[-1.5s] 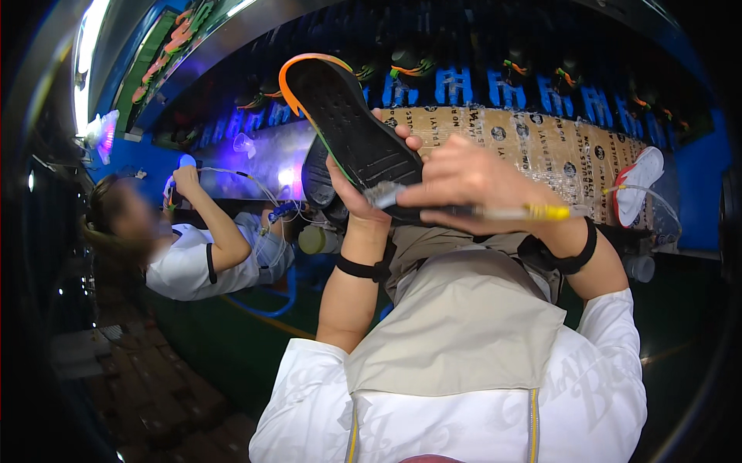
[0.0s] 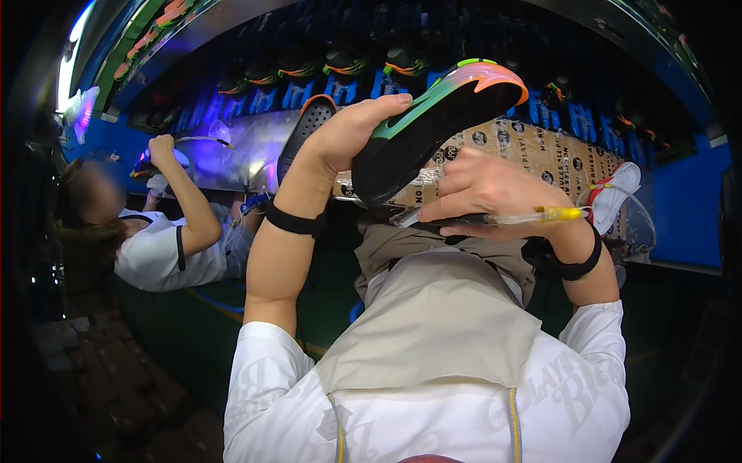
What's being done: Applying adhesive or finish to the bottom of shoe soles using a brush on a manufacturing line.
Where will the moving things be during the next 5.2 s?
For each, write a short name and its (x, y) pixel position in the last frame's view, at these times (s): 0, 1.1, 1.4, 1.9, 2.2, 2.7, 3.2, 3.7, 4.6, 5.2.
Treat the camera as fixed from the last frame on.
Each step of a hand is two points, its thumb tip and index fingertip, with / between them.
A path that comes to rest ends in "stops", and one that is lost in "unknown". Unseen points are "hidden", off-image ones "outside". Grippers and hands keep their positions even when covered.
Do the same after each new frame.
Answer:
glue brush with black handle and yellow connector: (458, 220) (440, 201) (457, 143) (451, 201) (461, 140) (466, 158) (476, 143) (484, 153) (479, 156) (477, 159)
black sole with orange and green trim: (431, 130) (387, 108) (404, 146) (389, 149) (403, 153) (390, 146) (376, 149) (343, 97) outside outside
left hand: (396, 96)/(420, 107) (349, 103)/(416, 109) (360, 133)/(416, 130) (356, 150)/(401, 141) (371, 157)/(404, 137) (378, 161)/(380, 131) (341, 156)/(376, 138) (275, 111)/(356, 84) outside (192, 6)/outside
right hand: (446, 225)/(422, 212) (434, 226)/(412, 208) (441, 150)/(432, 138) (428, 202)/(411, 188) (448, 142)/(437, 136) (457, 159)/(449, 155) (468, 146)/(466, 135) (477, 153)/(477, 138) (472, 157)/(472, 142) (471, 160)/(472, 145)

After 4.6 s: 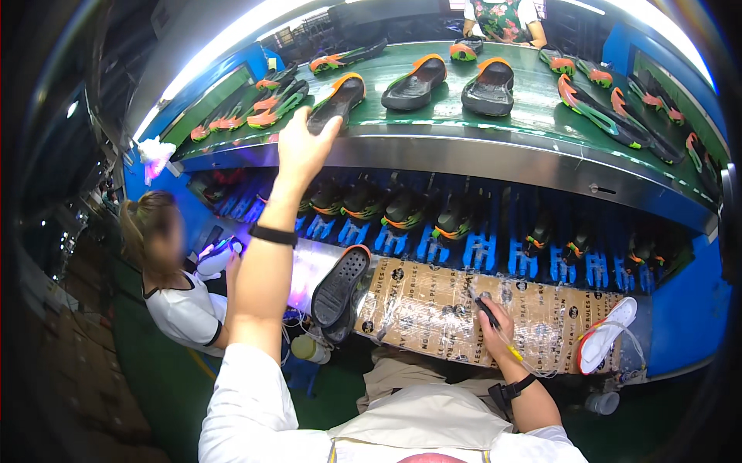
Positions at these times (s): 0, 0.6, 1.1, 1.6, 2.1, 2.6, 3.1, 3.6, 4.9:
glue brush with black handle and yellow connector: (488, 313) (486, 315) (485, 312) (495, 307) (465, 309) (443, 302) (438, 348) (418, 317) (408, 342)
black sole with orange and green trim: (334, 104) (354, 89) (354, 89) (354, 89) hidden hidden hidden hidden hidden
black sole with orange and green trim: (278, 104) (282, 102) (264, 132) (302, 213) (401, 316) (418, 329) (401, 312) (406, 323) (343, 272)
left hand: (340, 117)/(307, 107) (275, 117)/(271, 104) (259, 114)/(244, 122) (305, 212)/(310, 205) (365, 302)/(411, 293) (383, 307)/(423, 300) (370, 295)/(413, 290) (371, 302)/(412, 294) (303, 257)/(364, 252)
right hand: (482, 313)/(484, 300) (481, 316)/(483, 303) (480, 314)/(482, 300) (486, 306)/(486, 299) (458, 310)/(454, 301) (427, 302)/(424, 294) (427, 349)/(421, 338) (413, 321)/(403, 306) (393, 352)/(379, 336)

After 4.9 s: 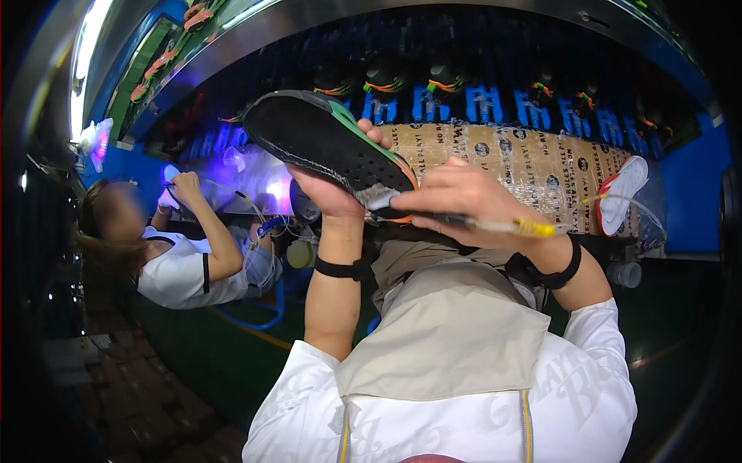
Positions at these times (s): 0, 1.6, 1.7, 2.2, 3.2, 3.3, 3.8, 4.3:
glue brush with black handle and yellow connector: (435, 213) (436, 209) (464, 170) (461, 167) (406, 151) (387, 177) (405, 168) (386, 210)
black sole with orange and green trim: (330, 150) (385, 123) (348, 124) (388, 218) (402, 189) (397, 189) (388, 184) (372, 174)
left hand: (279, 150)/(349, 119) (354, 77)/(395, 92) (304, 110)/(354, 95) (356, 212)/(401, 211) (375, 188)/(408, 168) (370, 192)/(399, 171) (353, 182)/(391, 156) (349, 187)/(388, 154)
right hand: (419, 230)/(398, 213) (432, 220)/(411, 205) (453, 188)/(438, 171) (445, 170)/(441, 165) (393, 154)/(393, 133) (380, 170)/(374, 150) (384, 185)/(374, 166) (377, 217)/(361, 205)

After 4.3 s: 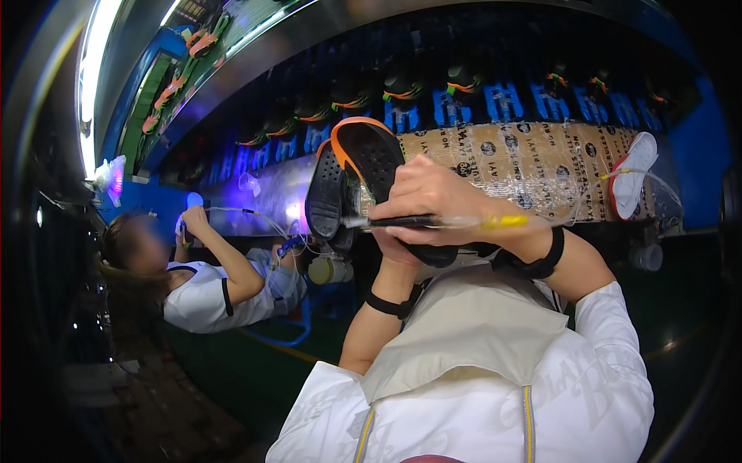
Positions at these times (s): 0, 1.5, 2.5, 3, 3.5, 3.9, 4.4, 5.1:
glue brush with black handle and yellow connector: (406, 221) (444, 230) (470, 234) (447, 218) (448, 222) (442, 242) (468, 116) (480, 162)
black sole with orange and green trim: (388, 185) (338, 146) (431, 143) (418, 135) (374, 133) (373, 145) (426, 186) (417, 176)
left hand: (367, 201)/(402, 164) (294, 162)/(374, 125) (393, 121)/(419, 131) (372, 125)/(417, 122) (322, 142)/(408, 129) (321, 148)/(404, 131) (396, 183)/(445, 175) (394, 186)/(415, 166)
right hand: (397, 228)/(380, 218) (440, 252)/(417, 238) (463, 241)/(436, 234) (437, 234)/(416, 216) (436, 236)/(423, 219) (433, 261)/(416, 245) (449, 131)/(444, 117) (466, 166)/(463, 168)

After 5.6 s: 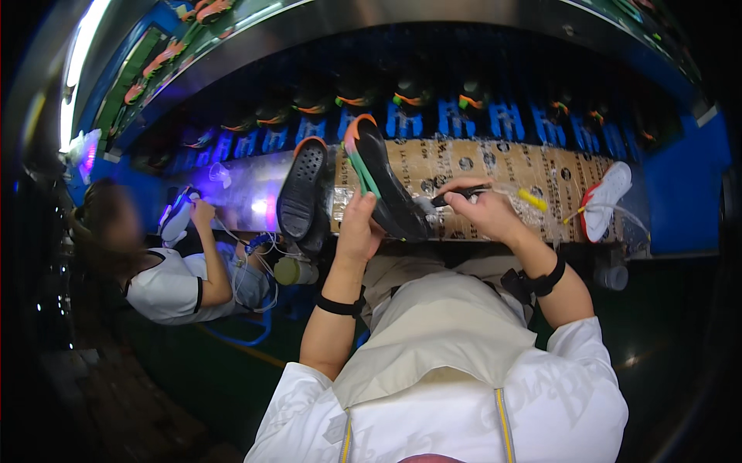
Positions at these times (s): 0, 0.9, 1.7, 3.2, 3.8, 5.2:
glue brush with black handle and yellow connector: (457, 193) (474, 177) (474, 183) (476, 175) (421, 169) (404, 194)
black sole with orange and green trim: (385, 181) outside outside outside hidden hidden
black sole with orange and green trim: hidden outside outside (330, 165) (397, 210) (375, 204)
left hand: (369, 192)/(381, 173) (217, 34)/(272, 4) outside (314, 161)/(328, 147) (346, 193)/(392, 175) (330, 183)/(368, 165)
right hand: (451, 197)/(445, 194) (468, 178)/(467, 162) (466, 184)/(466, 167) (466, 177)/(460, 171) (401, 172)/(394, 167) (391, 211)/(377, 195)

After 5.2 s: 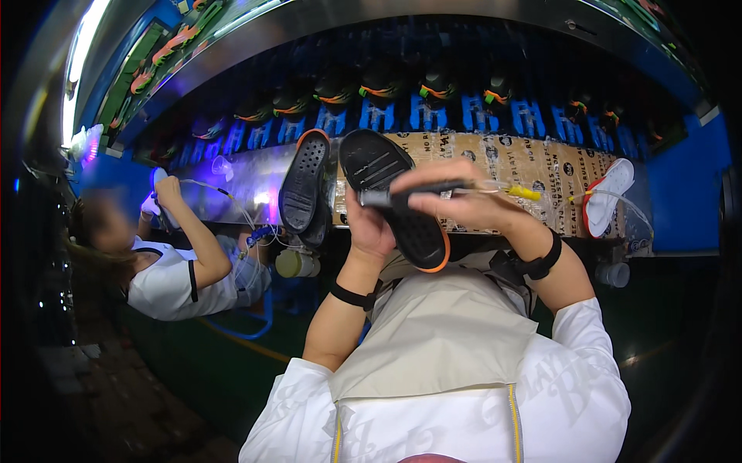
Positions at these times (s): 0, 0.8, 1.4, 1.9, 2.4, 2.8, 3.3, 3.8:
glue brush with black handle and yellow connector: (427, 190) (412, 238) (425, 214) (427, 211) (438, 200) (472, 164) (436, 151) (421, 211)
black sole with orange and green trim: (393, 199) (327, 165) (321, 132) (400, 124) (372, 127) (364, 213) (403, 200) (388, 185)
left hand: (348, 177)/(387, 160) (275, 159)/(345, 132) (246, 131)/(345, 87) (374, 77)/(412, 95) (343, 85)/(384, 102) (304, 202)/(366, 197) (378, 205)/(416, 191) (364, 192)/(400, 173)
right hand: (414, 206)/(399, 190) (403, 244)/(382, 224) (412, 227)/(390, 208) (415, 224)/(388, 211) (427, 217)/(406, 202) (459, 167)/(452, 160) (418, 154)/(417, 147) (404, 219)/(395, 205)

